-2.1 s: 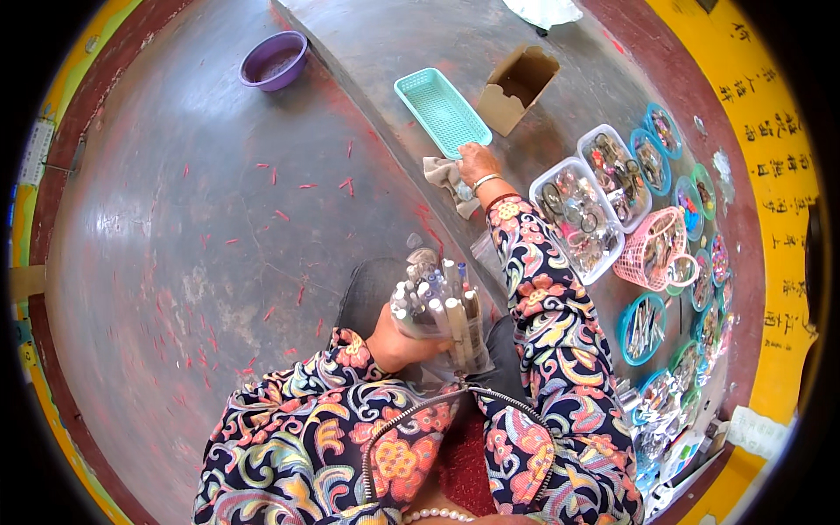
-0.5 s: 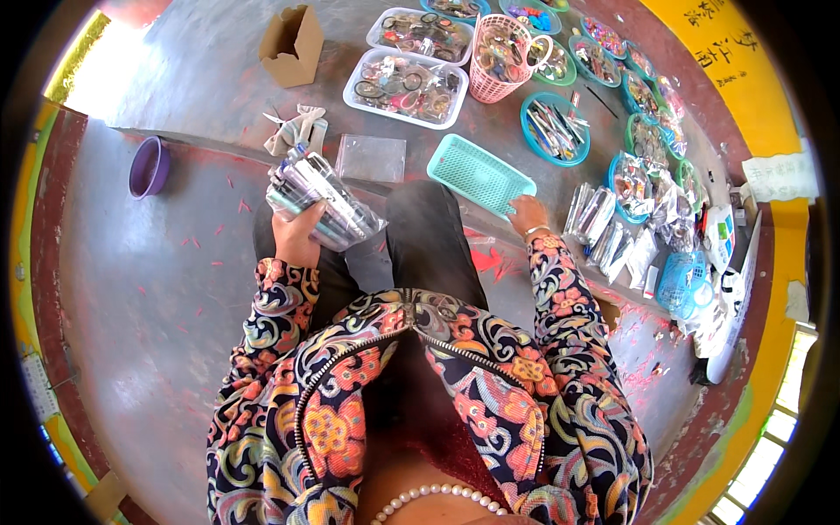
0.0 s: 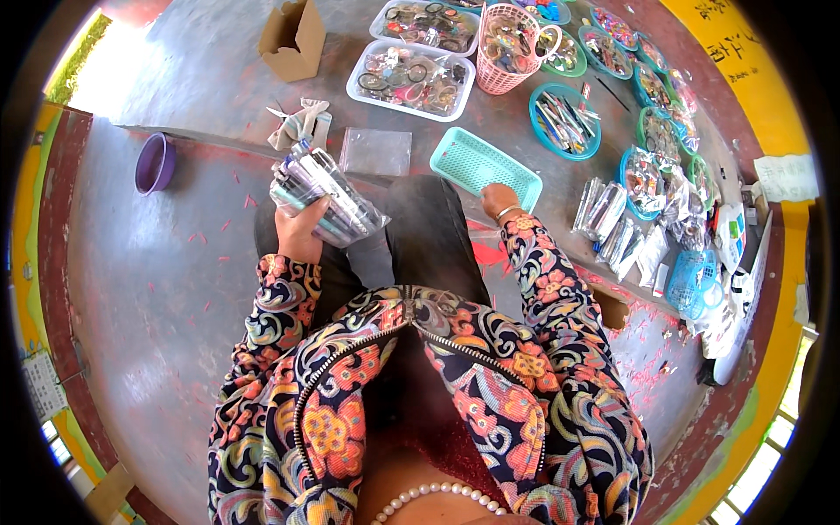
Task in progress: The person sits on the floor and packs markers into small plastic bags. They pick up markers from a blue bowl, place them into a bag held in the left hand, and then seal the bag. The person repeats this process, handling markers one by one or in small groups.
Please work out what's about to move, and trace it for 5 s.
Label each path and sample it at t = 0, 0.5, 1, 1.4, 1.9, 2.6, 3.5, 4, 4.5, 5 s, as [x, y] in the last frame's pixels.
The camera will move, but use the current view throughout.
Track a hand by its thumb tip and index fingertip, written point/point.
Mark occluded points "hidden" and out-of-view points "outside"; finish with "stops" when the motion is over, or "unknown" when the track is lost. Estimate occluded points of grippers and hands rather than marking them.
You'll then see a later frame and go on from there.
mint green rectangular basket: [486, 169] [486, 172] [476, 163] [490, 171] [510, 140] [515, 157] [514, 150] [576, 220] [547, 272] [569, 217]
right hand: [485, 198]/[485, 197] [489, 198]/[488, 197] [501, 186]/[502, 185] [510, 183]/[514, 181] [520, 170]/[526, 165] [520, 180]/[527, 165] [539, 191]/[539, 189] [585, 273]/[595, 260] [560, 297]/[554, 291] [578, 248]/[577, 237]

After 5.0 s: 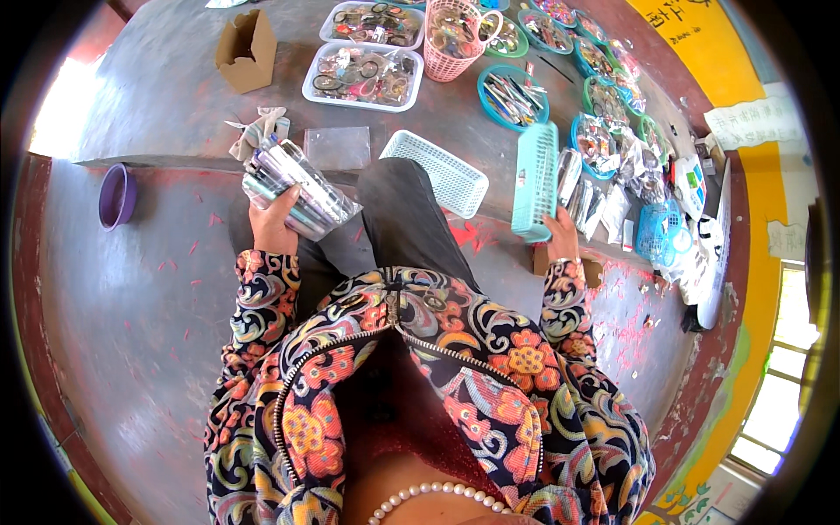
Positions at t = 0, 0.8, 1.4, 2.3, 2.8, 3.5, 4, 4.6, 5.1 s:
clear plastic bag of pens: [298, 190] [301, 187] [302, 188] [299, 189] [303, 188] [331, 200] [289, 238] [294, 249] [298, 248]
mint green rectangular basket: [534, 181] [465, 126] [456, 124] stops
white rectangular basket: [437, 173] [437, 173] [439, 168] [487, 204] [431, 164] [375, 165] stops
clear pen with blue trim: hidden hidden hidden hidden hidden hidden hidden [309, 224] [340, 203]
left hand: [294, 190]/[281, 168] [299, 192]/[291, 171] [299, 192]/[288, 171] [297, 189]/[285, 164] [303, 192]/[293, 165] [338, 221]/[330, 179] [303, 272]/[292, 212] [309, 279]/[293, 217] [310, 272]/[302, 221]
right hand: [546, 215]/[544, 205] [492, 166]/[490, 155] [460, 200]/[462, 198] [507, 232]/[505, 227] [453, 194]/[449, 190] [385, 170]/[380, 151] [314, 238]/[312, 219] [319, 237]/[314, 220] [370, 174]/[364, 159]

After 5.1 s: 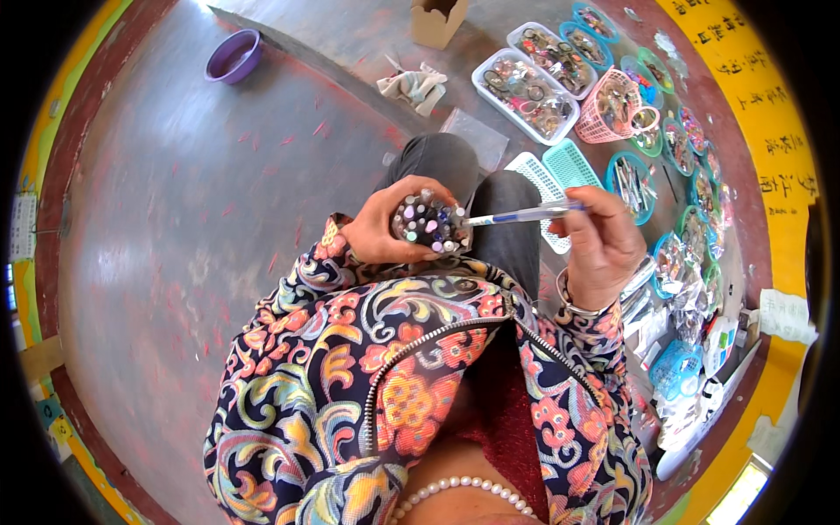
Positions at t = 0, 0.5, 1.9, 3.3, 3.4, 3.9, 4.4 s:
clear plastic bag of pens: [430, 223] [431, 216] [438, 208] [432, 199] [432, 198] [434, 197] [439, 201]
clear pen with blue trim: [522, 214] [551, 174] hidden hidden hidden hidden hidden
translucent pale pen: hidden hidden [486, 190] [537, 188] hidden hidden hidden
left hand: [431, 254]/[447, 200] [431, 248]/[446, 193] [441, 234]/[453, 184] [432, 224]/[440, 173] [435, 222]/[441, 171] [438, 223]/[444, 168] [442, 230]/[451, 175]
right hand: [568, 209]/[568, 191] [588, 199]/[583, 195] [497, 197]/[499, 181] [548, 204]/[546, 204] [556, 179]/[551, 174] [471, 202]/[468, 184] [465, 197]/[468, 182]

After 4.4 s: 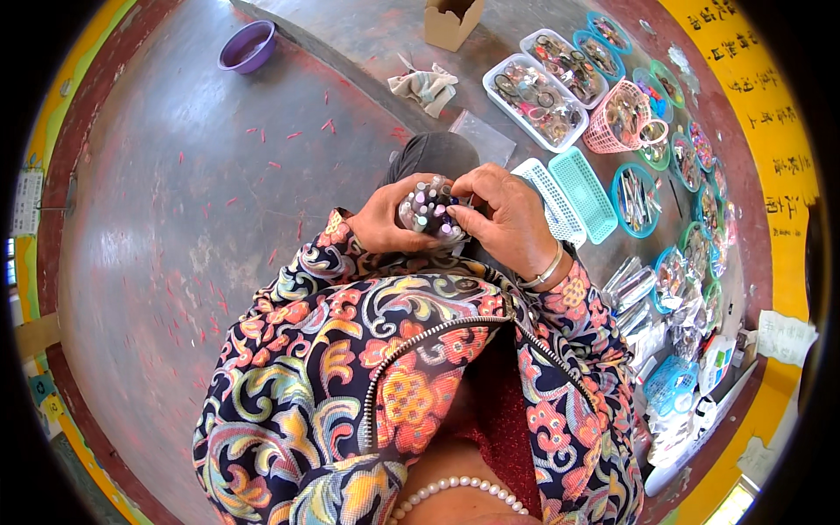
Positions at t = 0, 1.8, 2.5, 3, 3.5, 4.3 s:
clear plastic bag of pens: [434, 213] [428, 220] [423, 218] [422, 217] [422, 216] [417, 211]
clear pen with blue trim: [454, 202] [535, 175] [557, 200] [540, 194] hidden hidden
left hand: [436, 245]/[448, 185] [433, 251]/[445, 191] [420, 250]/[433, 187] [420, 246]/[432, 184] [419, 246]/[430, 183] [417, 238]/[425, 177]
right hand: [460, 211]/[466, 195] [601, 172]/[592, 171] [578, 221]/[577, 220] [566, 217]/[565, 216] [546, 241]/[530, 242] [539, 229]/[526, 229]

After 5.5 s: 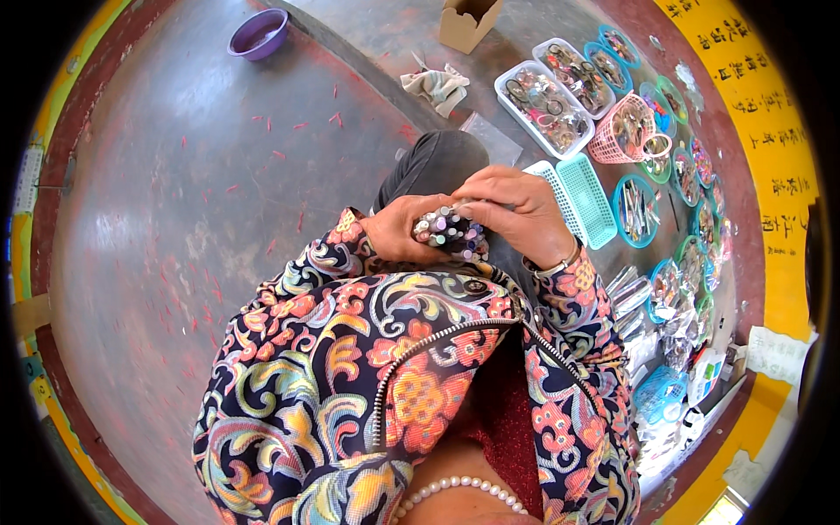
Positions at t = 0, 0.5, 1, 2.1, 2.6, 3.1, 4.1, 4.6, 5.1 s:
clear plastic bag of pens: [450, 234] [446, 228] [444, 225] [438, 212] [438, 203] [441, 209] [432, 209] [438, 206] [441, 206]
slim white pen: [458, 206] [550, 168] [558, 157] hidden hidden hidden hidden hidden hidden
pale lilac pen: hidden hidden hidden hidden [471, 215] [549, 181] [542, 209] hidden hidden
left hand: [448, 261]/[470, 217] [441, 255]/[460, 211] [438, 252]/[456, 208] [437, 239]/[449, 193] [442, 241]/[451, 184] [440, 239]/[448, 189] [430, 238]/[442, 192] [436, 233]/[447, 190] [440, 240]/[451, 189]
right hand: [474, 206]/[465, 194] [627, 164]/[608, 162] [619, 178]/[606, 178] [504, 209]/[504, 197] [473, 221]/[484, 204] [607, 184]/[597, 169] [559, 230]/[556, 229] [507, 211]/[507, 198] [486, 223]/[493, 210]

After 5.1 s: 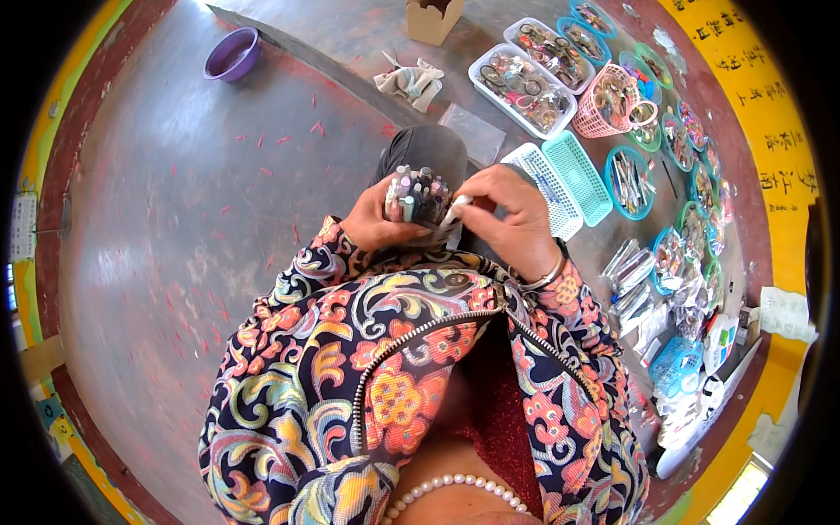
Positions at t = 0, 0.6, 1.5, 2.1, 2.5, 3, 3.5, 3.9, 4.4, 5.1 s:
white pen with printed barrel: [454, 213] [489, 160] [551, 160] [539, 178] hidden hidden hidden hidden hidden hidden
black pen: hidden hidden hidden hidden hidden [450, 221] [518, 194] [534, 156] [559, 181] hidden
left hand: [423, 234]/[428, 182] [418, 231]/[424, 183] [414, 230]/[421, 188] [415, 231]/[421, 192] [416, 230]/[425, 189] [412, 231]/[420, 190] [415, 233]/[426, 196] [414, 231]/[423, 195] [409, 231]/[416, 199] [415, 220]/[423, 184]
right hand: [463, 211]/[468, 198] [539, 167]/[532, 162] [579, 188]/[575, 187] [562, 191]/[559, 189] [475, 209]/[468, 192] [457, 225]/[459, 213] [583, 173]/[576, 160] [580, 179]/[573, 176] [577, 209]/[574, 208] [531, 167]/[524, 159]

